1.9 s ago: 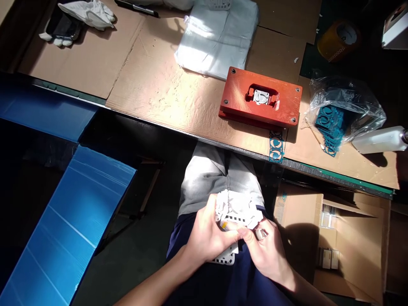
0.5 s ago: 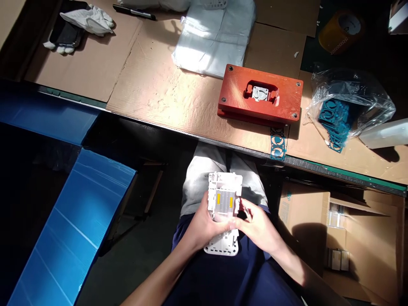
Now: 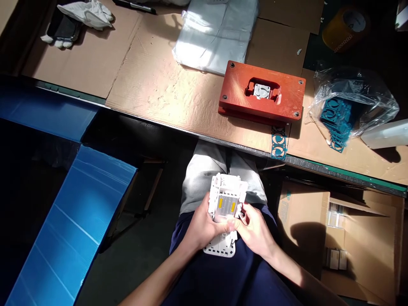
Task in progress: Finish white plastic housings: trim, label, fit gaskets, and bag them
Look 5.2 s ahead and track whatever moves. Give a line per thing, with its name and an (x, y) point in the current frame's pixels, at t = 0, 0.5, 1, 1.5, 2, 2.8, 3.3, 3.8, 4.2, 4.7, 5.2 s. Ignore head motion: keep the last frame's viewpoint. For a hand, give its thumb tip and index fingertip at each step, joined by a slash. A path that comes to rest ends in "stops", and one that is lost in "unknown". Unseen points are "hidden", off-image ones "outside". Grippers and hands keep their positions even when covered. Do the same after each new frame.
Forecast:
white plastic housing with label: (226, 214) (226, 212) (230, 213) (236, 198) (228, 186) (225, 181) (226, 181) (227, 181) (226, 182) (252, 147) (320, 49)
utility knife: (244, 213) (247, 204) (255, 196) (294, 146) (303, 182) (264, 192) (267, 190) (268, 191) (255, 183) (272, 185) hidden
teal square gasket: (279, 151) (279, 151) (279, 151) (280, 143) (268, 161) (229, 180) (229, 181) (231, 181) (231, 183) (212, 146) hidden
left hand: (237, 226)/(225, 195) (238, 215)/(226, 193) (235, 194)/(230, 185) (241, 176)/(240, 172) (236, 177)/(224, 163) (233, 185)/(219, 178) (233, 185)/(220, 180) (233, 184)/(221, 180) (229, 182)/(222, 180) (246, 150)/(236, 140) (210, 149)/(209, 141)
right hand: (228, 218)/(228, 208) (232, 205)/(230, 206) (248, 191)/(243, 192) (288, 144)/(283, 139) (281, 165)/(285, 149) (241, 182)/(248, 163) (241, 182)/(247, 162) (241, 181)/(249, 161) (235, 180)/(245, 160) (299, 146)/(283, 133) (372, 27)/outside

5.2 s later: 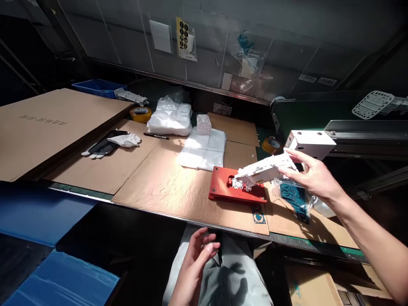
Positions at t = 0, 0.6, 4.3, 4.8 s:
white plastic housing with label: (265, 171) (251, 169) hidden (168, 274)
utility knife: hidden hidden (201, 147) (201, 222)
clear plastic bag: (203, 150) (203, 150) (196, 150) (175, 217)
left hand: (212, 240)/(208, 230) (204, 250)/(204, 243) unknown
right hand: (280, 168)/(284, 150) (259, 176)/(251, 151) (183, 129)/(184, 131) (176, 234)/(185, 241)

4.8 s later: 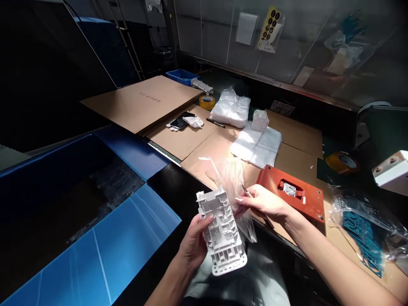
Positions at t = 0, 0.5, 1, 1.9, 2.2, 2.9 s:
white plastic housing with label: (221, 231) (206, 263) outside (228, 287) (226, 286) (237, 246)
utility knife: (256, 204) (276, 257) (280, 260) (276, 284) outside (266, 263)
clear plastic bag: (231, 191) (261, 248) (296, 271) (246, 247) (253, 256) (233, 244)
left hand: (215, 218)/(217, 211) (210, 254)/(214, 241) outside/(250, 278) (237, 259)/(226, 248) (222, 239)/(224, 244) (222, 238)/(220, 251)
right hand: (235, 204)/(237, 214) (261, 247)/(256, 250) (262, 267)/(254, 267) (254, 277)/(245, 272) outside (250, 249)/(253, 254)

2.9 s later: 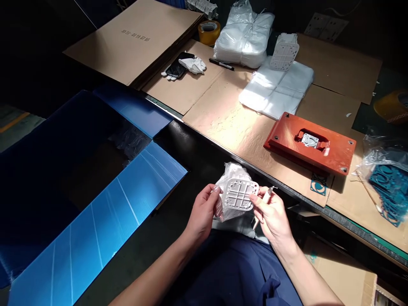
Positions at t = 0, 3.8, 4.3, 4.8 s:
utility knife: (264, 207) outside hidden outside
right hand: (250, 195)/(253, 199) outside unknown

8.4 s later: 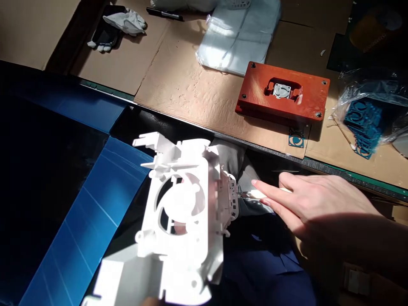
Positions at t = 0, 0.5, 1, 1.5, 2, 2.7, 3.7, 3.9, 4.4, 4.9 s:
white plastic housing: hidden hidden (192, 177) (214, 181) (232, 190) (234, 192) (190, 165) (187, 164) (180, 166) (179, 166)
utility knife: (258, 195) (263, 194) (273, 166) (282, 171) (255, 180) (259, 178) (266, 189) (262, 193) (260, 189) (256, 194)
right hand: (266, 197)/(256, 185) (271, 194)/(262, 188) (281, 180)/(272, 165) (275, 180)/(265, 164) (246, 257)/(224, 227) (248, 251)/(236, 226) (246, 193)/(248, 170) (243, 198)/(246, 175) (242, 197)/(248, 170) (241, 198)/(244, 179)

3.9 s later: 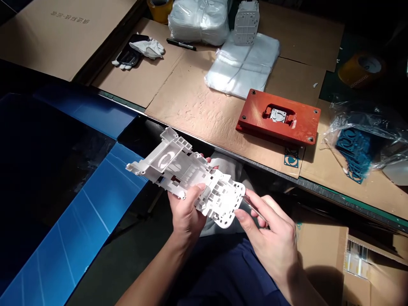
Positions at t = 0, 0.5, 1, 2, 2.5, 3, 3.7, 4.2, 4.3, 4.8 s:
white plastic housing: (188, 177) (181, 178) (181, 178) (175, 175) (233, 244) (233, 257) (234, 254) (233, 240) (232, 233) (239, 223)
utility knife: (256, 210) (254, 206) (250, 210) (261, 219) (301, 184) (303, 176) (294, 188) (275, 194) (290, 191) (362, 182)
left hand: (206, 179)/(195, 159) (201, 180)/(186, 160) (200, 180)/(186, 161) (201, 180)/(182, 160) (219, 192)/(240, 200) (214, 192)/(252, 218) (217, 196)/(247, 213) (231, 198)/(246, 203) (230, 198)/(255, 206) (232, 199)/(257, 204)
right hand: (238, 214)/(242, 191) (236, 212)/(244, 187) (236, 213)/(239, 195) (246, 217)/(250, 209) (273, 206)/(266, 180) (260, 216)/(253, 186) (264, 214)/(263, 196) (261, 197)/(258, 201) (273, 191)/(271, 194) (345, 174)/(340, 173)

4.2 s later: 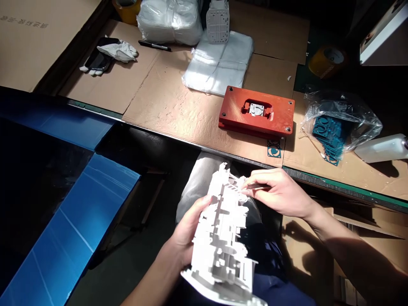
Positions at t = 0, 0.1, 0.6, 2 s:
white plastic housing: (221, 238) (219, 231) (225, 220) (230, 197)
utility knife: (258, 187) (271, 182) (336, 165) outside
thin wooden swab: (314, 146) (314, 146) (320, 142) outside
left hand: (216, 197)/(232, 199) (215, 196)/(241, 201) (216, 197)/(244, 198) (222, 186)/(226, 175)
right hand: (246, 191)/(243, 196) (256, 184)/(255, 188) (321, 160)/(317, 159) outside

